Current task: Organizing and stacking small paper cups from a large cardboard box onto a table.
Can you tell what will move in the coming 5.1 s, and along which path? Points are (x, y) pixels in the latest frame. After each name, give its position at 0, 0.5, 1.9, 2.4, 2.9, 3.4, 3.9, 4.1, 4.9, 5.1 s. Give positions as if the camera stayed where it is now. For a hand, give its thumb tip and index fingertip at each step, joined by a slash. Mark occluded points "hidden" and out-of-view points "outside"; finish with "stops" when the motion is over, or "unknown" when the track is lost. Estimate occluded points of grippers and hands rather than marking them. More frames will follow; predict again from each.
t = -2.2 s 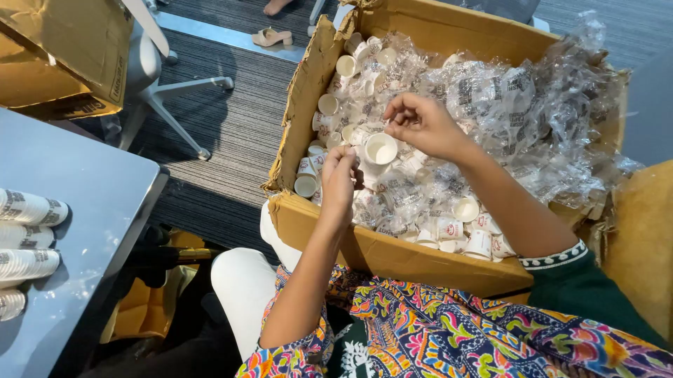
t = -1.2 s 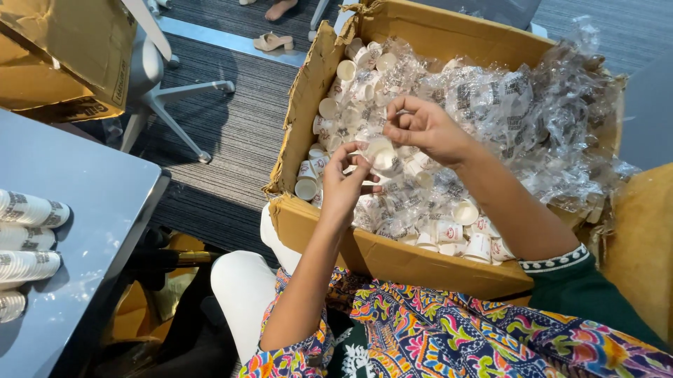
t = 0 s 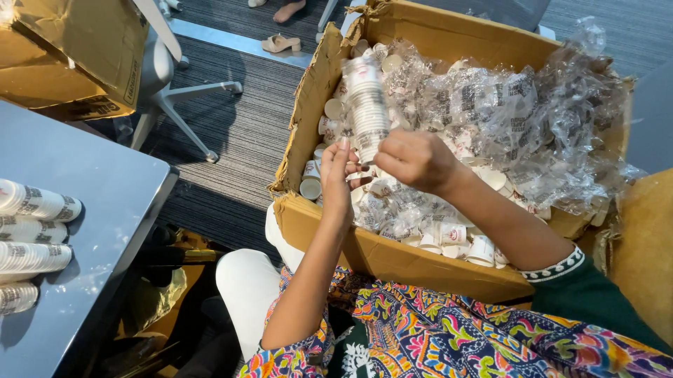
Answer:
plastic-wrapped stack of paper cups: (367, 109) (192, 164) (51, 238) stops
stack of white paper cups with red logos: hidden hidden hidden hidden hidden (401, 164) (393, 171) (390, 177) stops
left hand: (343, 143)/(349, 146) (248, 167)/(216, 157) (379, 175)/(378, 150) (382, 202)/(380, 185) (386, 203)/(380, 186) (407, 191)/(378, 136) (397, 181)/(380, 154) (395, 190)/(380, 164) (391, 188)/(379, 173) (387, 184)/(381, 170)
right hand: (382, 156)/(389, 158) (366, 162)/(370, 157) (374, 195)/(375, 186) (383, 164)/(379, 155) (392, 160)/(380, 151) (417, 170)/(400, 133) (420, 161)/(420, 145) (441, 193)/(444, 180) (475, 226)/(472, 190) (448, 201)/(468, 165)

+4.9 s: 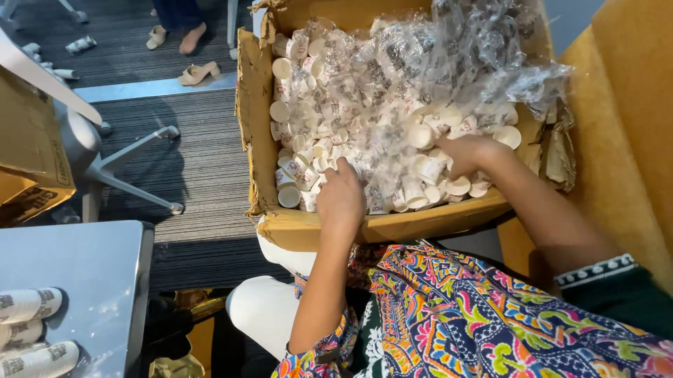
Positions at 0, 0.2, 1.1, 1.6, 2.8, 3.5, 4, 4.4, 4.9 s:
stack of white paper cups with red logos: (355, 171) (358, 169) (359, 173) (358, 172) (359, 163) (358, 174) (355, 170) (358, 155) (362, 151)
left hand: (360, 179)/(343, 170) (355, 177)/(343, 167) (355, 186)/(342, 171) (366, 180)/(342, 169) (377, 168)/(341, 156) (372, 179)/(339, 169) (371, 169)/(336, 167) (363, 162)/(350, 145) (371, 155)/(359, 141)
right hand: (451, 182)/(435, 149) (418, 168)/(423, 126) (385, 164)/(387, 157) (386, 143)/(389, 129) (378, 174)/(340, 155) (397, 165)/(389, 160) (384, 151)/(364, 133) (383, 152)/(359, 137) (375, 163)/(353, 142)

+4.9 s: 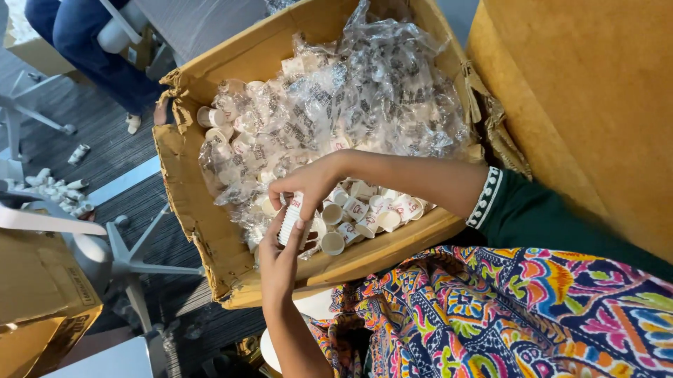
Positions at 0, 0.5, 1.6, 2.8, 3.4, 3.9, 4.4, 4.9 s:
stack of white paper cups with red logos: (292, 218) (298, 227) (299, 230) (305, 229) (295, 228) (284, 223) stops
left hand: (299, 222)/(291, 206) (309, 228)/(300, 220) (313, 226)/(300, 232) (315, 231)/(300, 240) (307, 225)/(296, 231) (290, 221)/(273, 221) (283, 223)/(276, 221) (279, 225)/(274, 219)
right hand: (305, 227)/(283, 212) (324, 228)/(290, 212) (311, 221)/(290, 200) (336, 223)/(332, 213) (312, 194)/(289, 178) (299, 214)/(241, 207) (334, 210)/(321, 212) (338, 206)/(319, 198)

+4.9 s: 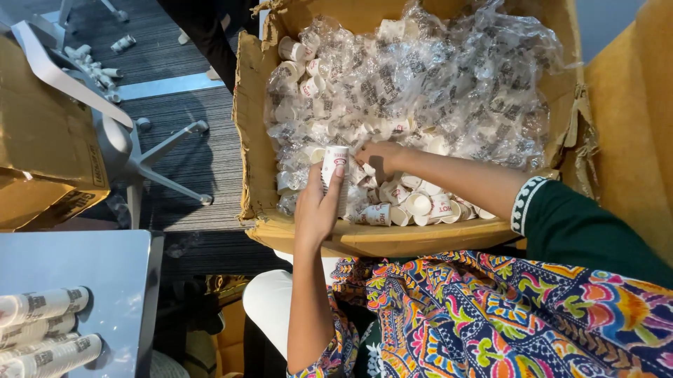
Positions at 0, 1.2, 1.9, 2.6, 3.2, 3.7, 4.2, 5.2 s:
left hand: (338, 169)/(328, 163) (338, 173)/(329, 163) (341, 173)/(329, 162) (338, 170)/(327, 156) (336, 170)/(325, 156) (335, 170)/(320, 149) stops
right hand: (380, 177)/(363, 163) (364, 184)/(356, 169) (346, 164)/(318, 150) (375, 179)/(356, 180) (361, 159)/(346, 142) (352, 133)/(328, 112) (379, 166)/(389, 161) (346, 126)/(320, 101)

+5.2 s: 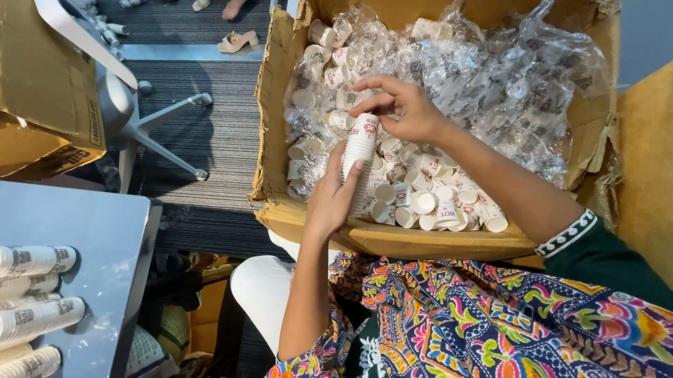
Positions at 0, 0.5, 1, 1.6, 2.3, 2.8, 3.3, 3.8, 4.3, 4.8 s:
stack of white paper cups with red logos: (360, 158) (349, 166) (337, 158) (333, 157) (332, 158) (337, 157) (340, 156) (337, 156) (353, 162) (355, 163)
clear plastic sleeve: hidden hidden hidden hidden (388, 86) (387, 86) (377, 75) (365, 72) (362, 76) (356, 88)
left hand: (359, 162)/(344, 139) (348, 160)/(332, 123) (321, 147)/(320, 130) (327, 148)/(316, 121) (323, 144)/(325, 127) (329, 145)/(329, 128) (333, 148)/(330, 128) (330, 147)/(327, 127) (351, 156)/(349, 135) (356, 159)/(348, 134)
right hand: (375, 119)/(354, 88) (363, 129)/(350, 107) (365, 213)/(331, 114) (356, 208)/(325, 119) (348, 197)/(329, 102) (395, 104)/(384, 101) (388, 67)/(389, 48) (370, 96)/(377, 92) (373, 93)/(377, 95) (367, 102)/(369, 100)

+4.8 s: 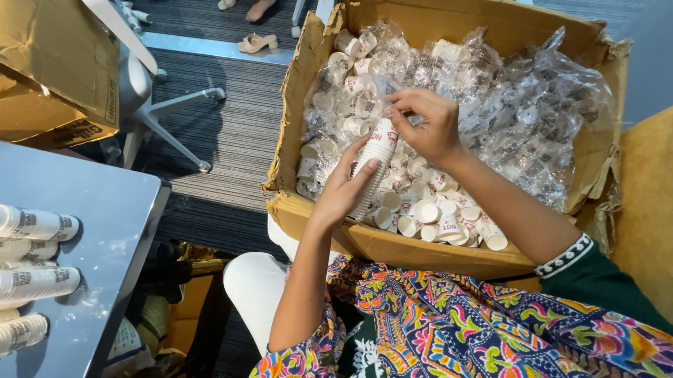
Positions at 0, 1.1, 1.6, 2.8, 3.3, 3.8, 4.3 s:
stack of white paper cups with red logos: (372, 167) (366, 164) (350, 157) stops
clear plastic sleeve: (385, 94) (381, 106) (375, 115) (372, 116) (372, 116) (368, 113) (359, 116)
left hand: (375, 163)/(368, 138) (353, 156)/(368, 142) (330, 147)/(357, 157) (328, 145)/(353, 153) (332, 145)/(357, 156) (337, 147)/(358, 156) (338, 147)/(356, 148)
right hand: (392, 109)/(395, 108) (386, 114)/(394, 109) (367, 150)/(368, 108) (381, 135)/(377, 127) (379, 136)/(378, 132) (388, 109)/(388, 108) (379, 126)/(394, 101)

